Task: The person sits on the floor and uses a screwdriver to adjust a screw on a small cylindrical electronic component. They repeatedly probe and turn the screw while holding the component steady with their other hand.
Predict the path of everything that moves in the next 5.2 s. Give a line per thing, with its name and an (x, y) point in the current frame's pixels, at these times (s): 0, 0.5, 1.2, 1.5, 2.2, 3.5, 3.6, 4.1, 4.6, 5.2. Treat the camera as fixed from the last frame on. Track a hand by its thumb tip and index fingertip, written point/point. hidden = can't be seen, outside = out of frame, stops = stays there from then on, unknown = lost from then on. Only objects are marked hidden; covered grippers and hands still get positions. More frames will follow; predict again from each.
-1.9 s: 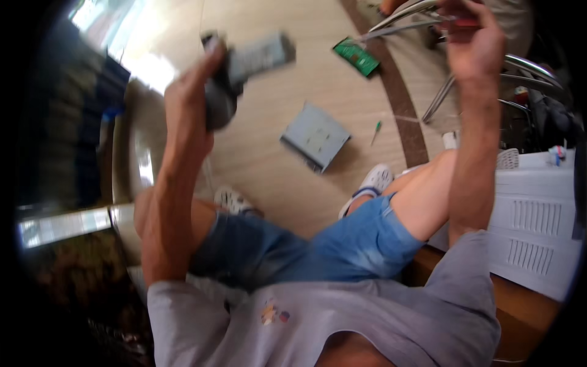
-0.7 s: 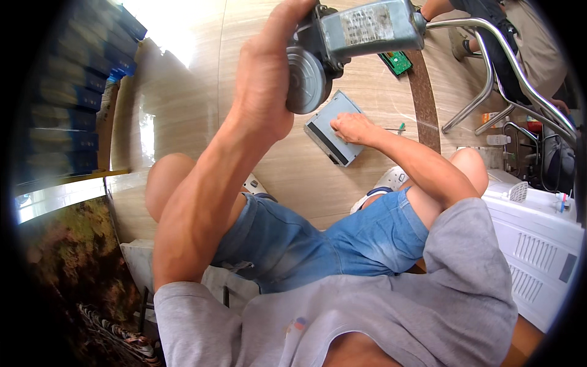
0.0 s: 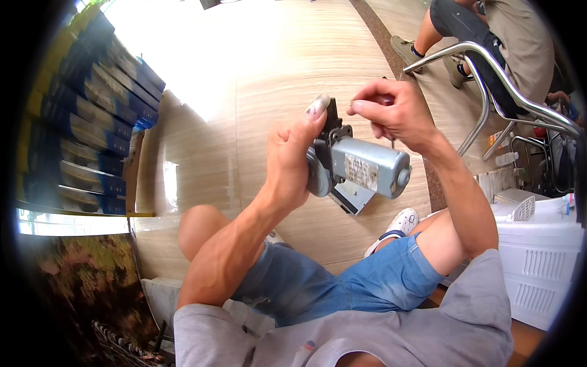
gray electric gear motor: (350, 161) (359, 172) (367, 181) (373, 185) (372, 176) (370, 174) (370, 174) (371, 177) (368, 177) (366, 183)
red-handled screwdriver: (387, 101) (424, 134) (419, 138) (417, 141) (419, 150) (416, 154) (416, 153) (417, 154) (410, 156) (417, 155)
small metal screw: hidden (372, 144) (372, 154) (376, 161) (371, 153) (373, 154) (373, 154) (374, 156) hidden hidden
left hand: (312, 108)/(327, 114) (328, 119)/(350, 135) (341, 132)/(354, 152) (358, 145)/(357, 154) (353, 151)/(344, 146) (358, 154)/(341, 146) stops
right hand: (357, 105)/(355, 107) (386, 146)/(381, 138) (384, 159)/(378, 151) (384, 164)/(383, 158) (388, 156)/(382, 152) (386, 152)/(382, 148) (386, 152)/(382, 149) (382, 153)/(380, 151) (378, 151)/(377, 153) (381, 167)/(377, 158)

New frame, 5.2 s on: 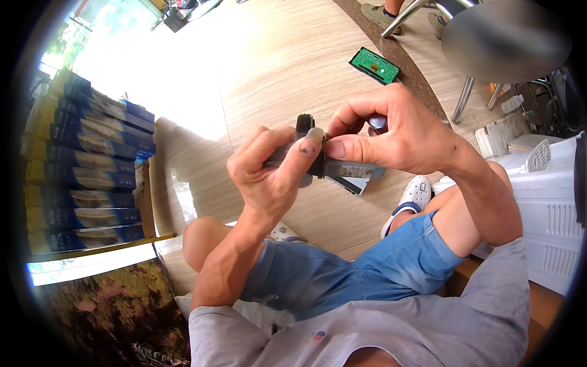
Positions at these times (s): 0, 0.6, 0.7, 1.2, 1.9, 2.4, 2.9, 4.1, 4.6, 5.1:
gray electric gear motor: (332, 167) (329, 163) (328, 163) (331, 163) (331, 163) (330, 163) (330, 165) (342, 158) (339, 159) (331, 157)
red-handled screwdriver: (378, 123) (376, 119) (376, 121) (371, 133) (374, 118) (368, 118) (360, 126) (392, 180) (387, 177) (395, 167)
left hand: (312, 139)/(297, 139) (303, 141)/(294, 138) (301, 140)/(293, 137) (307, 141)/(297, 138) (305, 140)/(296, 138) (302, 140)/(295, 141) (307, 143)/(295, 142) (305, 125)/(307, 133) (305, 128)/(306, 135) (288, 118)/(303, 144)
right hand: (334, 148)/(335, 137) (329, 144)/(331, 135) (328, 142)/(330, 134) (333, 133)/(339, 132) (326, 137)/(328, 133) (322, 138)/(330, 139) (324, 137)/(327, 141) (328, 134)/(331, 138) (323, 129)/(329, 139) (317, 112)/(333, 140)

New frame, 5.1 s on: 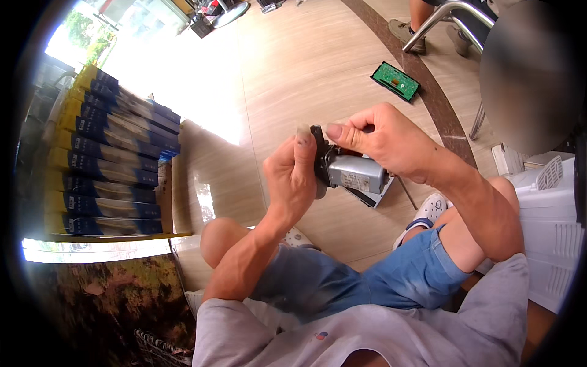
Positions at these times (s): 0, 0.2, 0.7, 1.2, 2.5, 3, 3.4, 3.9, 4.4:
gray electric gear motor: (341, 170) (343, 174) (341, 172) (360, 174) (366, 179) (368, 179) (367, 184) (359, 187) (340, 188)
red-handled screwdriver: (400, 182) (405, 184) (402, 178) (501, 111) (486, 158) (483, 157) (481, 161) (500, 140) (474, 133)
small metal screw: hidden hidden (337, 148) (355, 148) (362, 154) (362, 154) (363, 158) (362, 159) hidden
left hand: (303, 132)/(317, 156) (297, 132)/(326, 156) (290, 127)/(328, 155) (309, 126)/(350, 152) (317, 126)/(353, 164) (317, 128)/(355, 157) (317, 126)/(355, 165) (302, 130)/(346, 159) (297, 136)/(339, 172)

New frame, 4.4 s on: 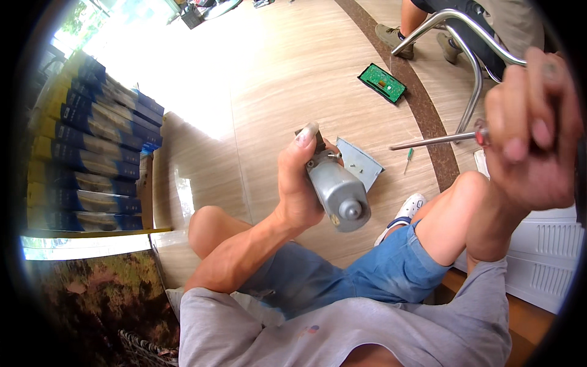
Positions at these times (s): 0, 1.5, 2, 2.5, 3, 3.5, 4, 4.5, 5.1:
gray electric gear motor: (333, 183) (358, 200) (356, 196) (355, 195) (349, 188) (358, 193) stops
red-handled screwdriver: (468, 136) (405, 149) (401, 155) (396, 159) (416, 157) (486, 182) (472, 205) stops
small metal screw: hidden (355, 173) (352, 165) (350, 163) (348, 162) (358, 167) stops
left hand: (293, 131)/(331, 169) (341, 149)/(344, 177) (341, 147)/(341, 166) (340, 148)/(339, 165) (317, 134)/(325, 166) (323, 139)/(337, 165) (320, 140)/(347, 162) stops
right hand: (548, 107)/(528, 75) (367, 179)/(367, 171) (364, 170)/(364, 168) (359, 167)/(363, 168) (372, 123)/(373, 136) unknown

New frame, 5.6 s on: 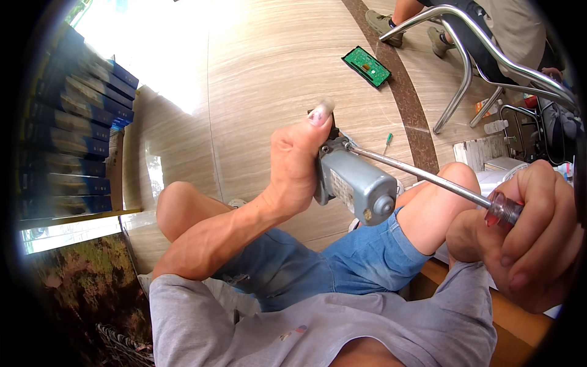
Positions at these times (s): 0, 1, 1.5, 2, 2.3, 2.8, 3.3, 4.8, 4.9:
gray electric gear motor: (349, 177) (329, 148) (317, 141) (320, 133) (312, 135) (307, 131) (308, 133) (282, 125) (284, 126)
red-handled screwdriver: (470, 195) (464, 125) (430, 104) (423, 95) (412, 88) (413, 86) (419, 79) (400, 85) (403, 86)
small metal screw: (350, 148) (319, 117) (303, 114) (311, 106) (303, 108) (302, 108) (304, 107) (270, 97) (273, 98)
left hand: (314, 110)/(336, 137) (299, 86)/(308, 134) (294, 90)/(303, 129) (302, 86)/(310, 122) (293, 89)/(302, 123) (288, 89)/(300, 122) (288, 88)/(299, 121) (225, 77)/(255, 122) (226, 78)/(255, 123)
right hand: (533, 305)/(564, 235) (530, 169)/(546, 83) (508, 108)/(510, 56) (483, 111)/(490, 54) (479, 100)/(478, 36) (462, 79)/(463, 38) (461, 80)/(458, 45) (465, 105)/(473, 60) (463, 106)/(474, 64)

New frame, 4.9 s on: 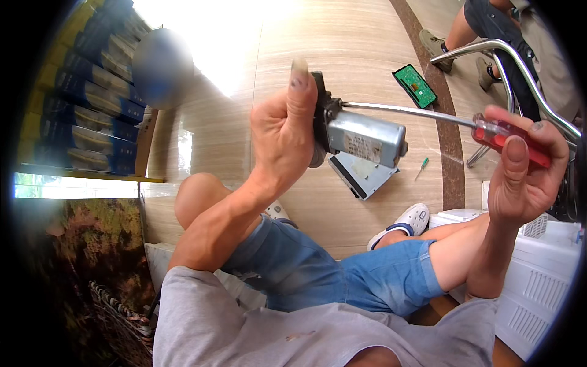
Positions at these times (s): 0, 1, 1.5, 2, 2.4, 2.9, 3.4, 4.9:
gray electric gear motor: (349, 134) (341, 129) (335, 121) (326, 124) (332, 144) (329, 142) (333, 139) (344, 127)
red-handled screwdriver: (468, 123) (464, 122) (451, 127) (420, 136) (408, 160) (408, 160) (406, 165) (440, 133)
small metal screw: (343, 104) (332, 100) (323, 92) (320, 97) (325, 117) (322, 112) (332, 112) (337, 101)
left hand: (301, 71)/(316, 123) (271, 73)/(290, 119) (269, 68)/(284, 111) (297, 71)/(288, 99) (302, 94)/(291, 119) (296, 86)/(289, 115) (316, 78)/(298, 115) (307, 66)/(306, 113)
right hand: (516, 154)/(530, 117) (522, 152)/(525, 118) (501, 140)/(500, 133) (428, 160)/(435, 128) (424, 178)/(425, 156) (423, 174)/(425, 161) (426, 172)/(413, 168) (483, 126)/(487, 100)

